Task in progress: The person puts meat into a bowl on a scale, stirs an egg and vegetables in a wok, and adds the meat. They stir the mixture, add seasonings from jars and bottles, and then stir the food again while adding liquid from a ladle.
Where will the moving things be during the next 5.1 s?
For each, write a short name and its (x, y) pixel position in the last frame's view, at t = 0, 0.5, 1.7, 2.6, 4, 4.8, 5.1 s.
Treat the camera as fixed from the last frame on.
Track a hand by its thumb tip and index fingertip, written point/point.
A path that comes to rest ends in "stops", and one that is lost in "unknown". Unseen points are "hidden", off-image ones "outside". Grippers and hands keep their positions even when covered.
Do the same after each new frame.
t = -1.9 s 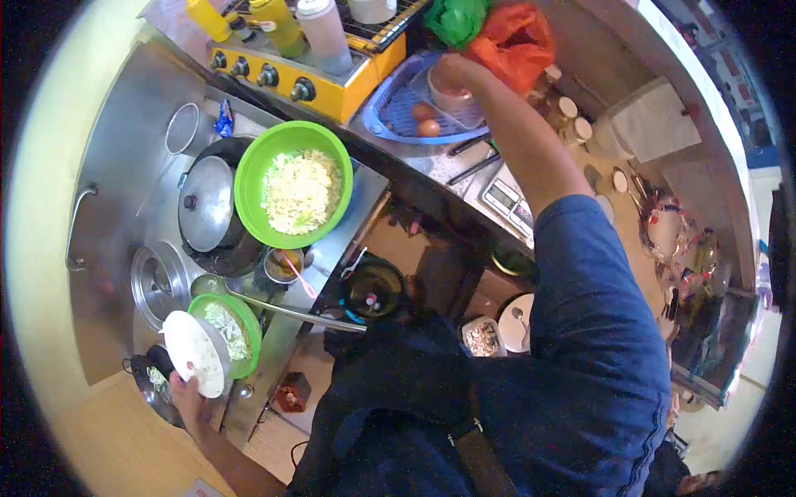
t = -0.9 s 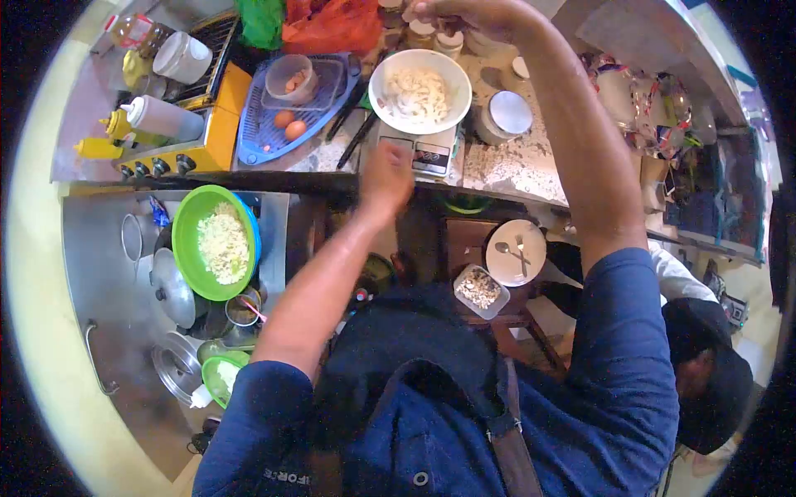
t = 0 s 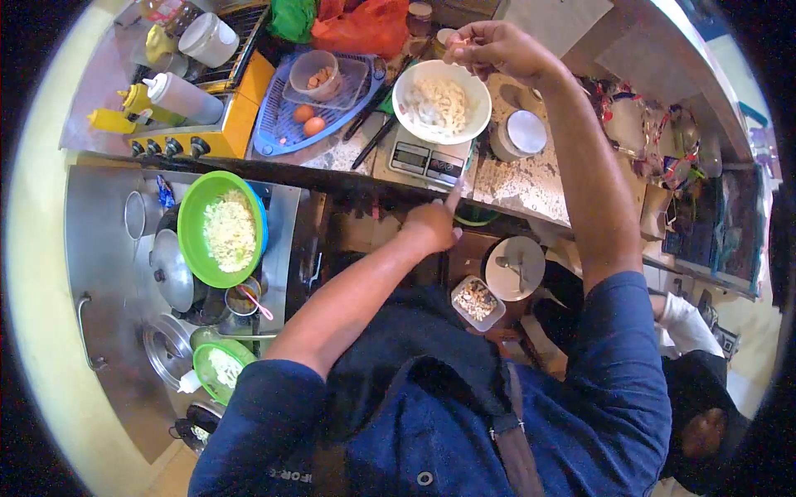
left hand: (456, 228)/(451, 177) (339, 337)/(325, 303) (304, 384)/(291, 367) (298, 380)/(286, 361) (289, 382)/(279, 361) (292, 418)/(293, 401) (300, 405)/(300, 394)
right hand: (454, 52)/(452, 48) (442, 91)/(437, 86) (302, 80)/(307, 75) (337, 65)/(337, 56) (450, 80)/(436, 69) (420, 85)/(425, 76) (294, 79)/(296, 82)

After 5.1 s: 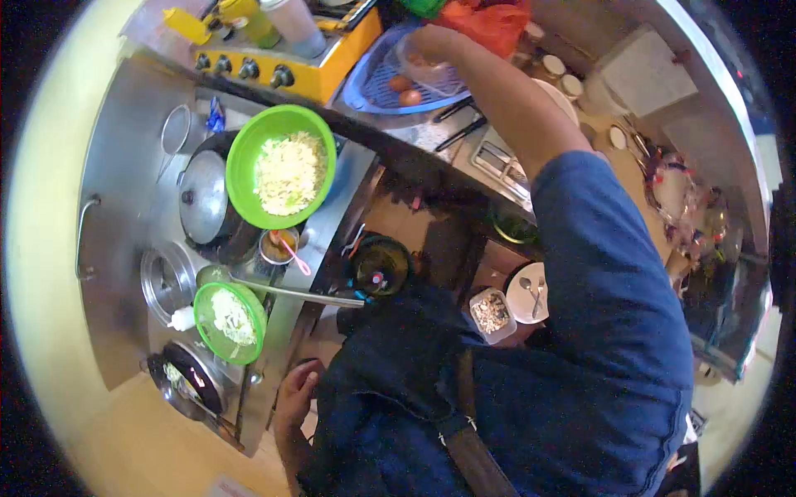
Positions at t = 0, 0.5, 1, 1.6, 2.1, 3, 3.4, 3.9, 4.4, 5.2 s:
white bowl: (557, 104) (557, 104) (557, 104) (557, 104) (557, 104) (426, 140) (206, 326) (229, 327) stops
metal ladle with wooden handle: (203, 409) (203, 409) (203, 409) (203, 409) (203, 409) (203, 409) (203, 409) (203, 409) (191, 418) (189, 418)
left hand: (317, 373)/(317, 361) (316, 375)/(316, 368) (317, 360)/(315, 352) (311, 348)/(311, 337) (315, 367)/(315, 360) (284, 422)/(292, 415) (283, 423)/(291, 420) (282, 402)/(281, 396) (280, 405)/(285, 396) (296, 451)/(307, 447)
right hand: (409, 47)/(409, 50) (407, 57)/(411, 56) (441, 41)/(446, 38) (538, 71)/(536, 65) (442, 42)/(446, 34) (467, 199)/(463, 201) (229, 354)/(231, 346) (223, 391)/(214, 375) (210, 427)/(202, 417) (208, 427)/(201, 419)

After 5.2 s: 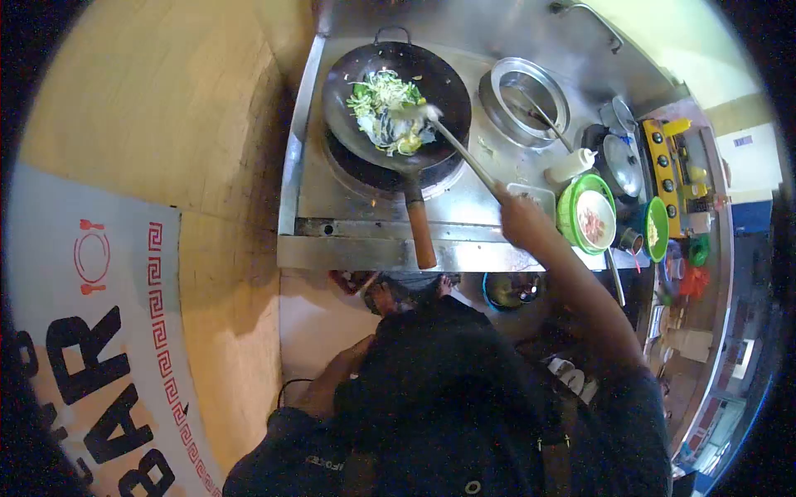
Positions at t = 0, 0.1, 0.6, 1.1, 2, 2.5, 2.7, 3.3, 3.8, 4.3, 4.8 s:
white bowl: (595, 219) (595, 219) (595, 219) (595, 219) (629, 202) (433, 58) (417, 51) (543, 122) (608, 223) (599, 220) (596, 217)
metal ladle with wooden handle: (465, 154) (443, 147) (456, 149) (455, 185) (371, 175) (352, 171) (349, 167) (356, 155) (405, 174) (418, 176) (404, 172)
left hand: (390, 337)/(392, 341) (387, 333)/(386, 339) (479, 288)/(487, 288) (478, 203)/(491, 217) (381, 229)/(378, 217) (357, 203)/(358, 203) (357, 198)/(358, 197) (365, 202)/(366, 189) (423, 200)/(425, 208) (438, 205)/(440, 211) (422, 199)/(426, 203)
right hand: (501, 208)/(493, 187) (486, 195)/(479, 177) (493, 203)/(487, 183) (476, 250)/(478, 234) (636, 226)/(638, 221) (457, 74)/(451, 59) (437, 69)/(426, 57) (570, 146)/(578, 137) (590, 224)/(598, 222) (602, 217)/(600, 215) (574, 217)/(576, 220)

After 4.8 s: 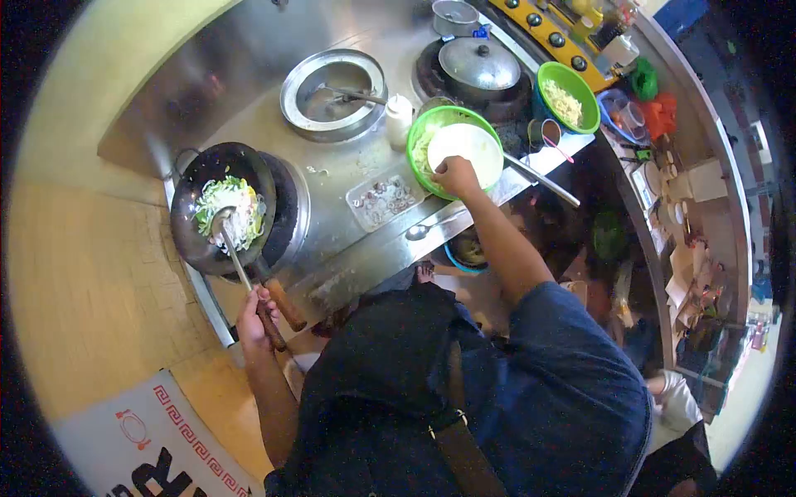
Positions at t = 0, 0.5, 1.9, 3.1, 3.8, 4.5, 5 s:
metal ladle with wooden handle: (240, 270) (229, 281) (250, 236) (245, 239) (226, 276) (235, 241) (254, 251)
egg and vegetable stir-fry: (230, 212) (230, 212) (231, 211) (231, 226) (219, 235) (227, 217) (224, 219)
left hand: (252, 288)/(261, 285) (247, 291)/(258, 286) (286, 312)/(303, 311) (279, 301)/(285, 306) (283, 299)/(285, 307) (276, 301)/(278, 306) (272, 305)/(274, 309)
right hand: (432, 173)/(442, 171) (224, 193)/(232, 183) (293, 237)/(275, 221) (284, 252)/(269, 234) (267, 285)/(266, 267) (278, 255)/(271, 238) (288, 261)/(287, 244)

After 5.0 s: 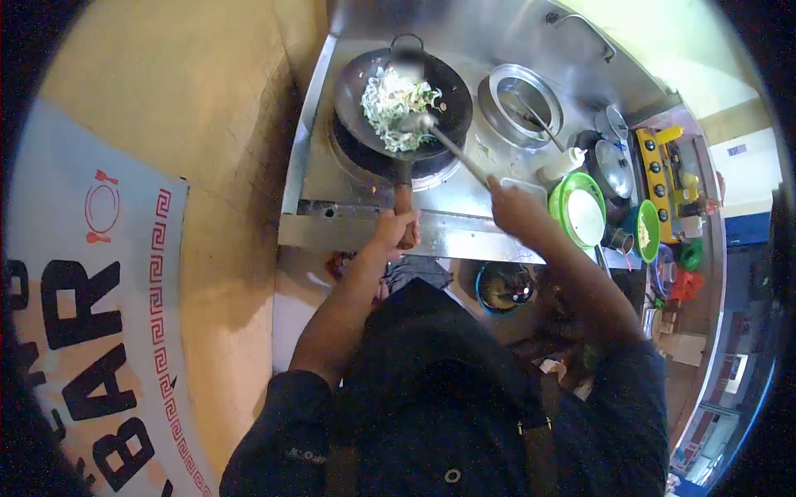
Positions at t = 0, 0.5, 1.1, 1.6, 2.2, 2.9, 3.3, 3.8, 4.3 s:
metal ladle with wooden handle: (460, 155) (448, 117) (479, 148) (461, 128) (470, 144) (461, 133) (468, 122) (457, 146) (471, 138)
egg and vegetable stir-fry: (399, 108) (398, 113) (415, 121) (407, 100) (427, 119) (405, 101) (420, 96) (430, 98) (428, 119)
left hand: (419, 208)/(414, 214) (418, 207)/(414, 212) (449, 219)/(446, 228) (425, 204)/(423, 213) (448, 220)/(446, 229) (390, 264)/(396, 271) (393, 252)/(406, 260) (425, 259)/(430, 268) (452, 216)/(449, 221)
right hand: (495, 187)/(493, 175) (475, 151)/(470, 139) (526, 189)/(518, 175) (486, 162)/(482, 149) (521, 183)/(508, 162) (496, 181)/(491, 168) (507, 161)/(499, 144) (493, 176)/(480, 156) (516, 170)/(507, 158)

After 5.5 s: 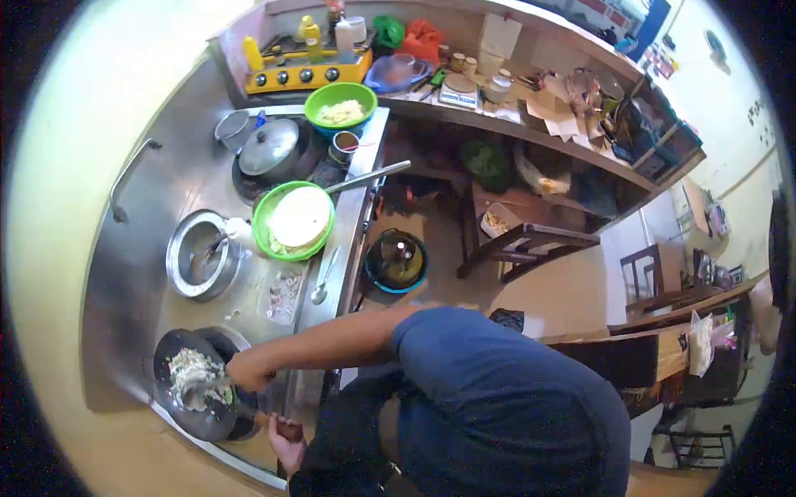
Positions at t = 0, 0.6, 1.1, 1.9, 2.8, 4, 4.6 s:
metal ladle with wooden handle: (209, 385) (216, 366) (203, 362) (237, 379) (236, 379) (236, 379) (189, 380)
left hand: (269, 414)/(274, 413) (265, 424)/(272, 422) (264, 407)/(271, 411) (272, 409)/(277, 413) (325, 350)/(331, 354) (346, 416)/(354, 414) (338, 390)/(339, 387)
right hand: (255, 379)/(253, 375) (256, 360)/(250, 355) (246, 354)/(243, 350) (268, 373)/(257, 368) (474, 296)/(473, 302) (295, 368)/(267, 357) (218, 370)/(202, 365)

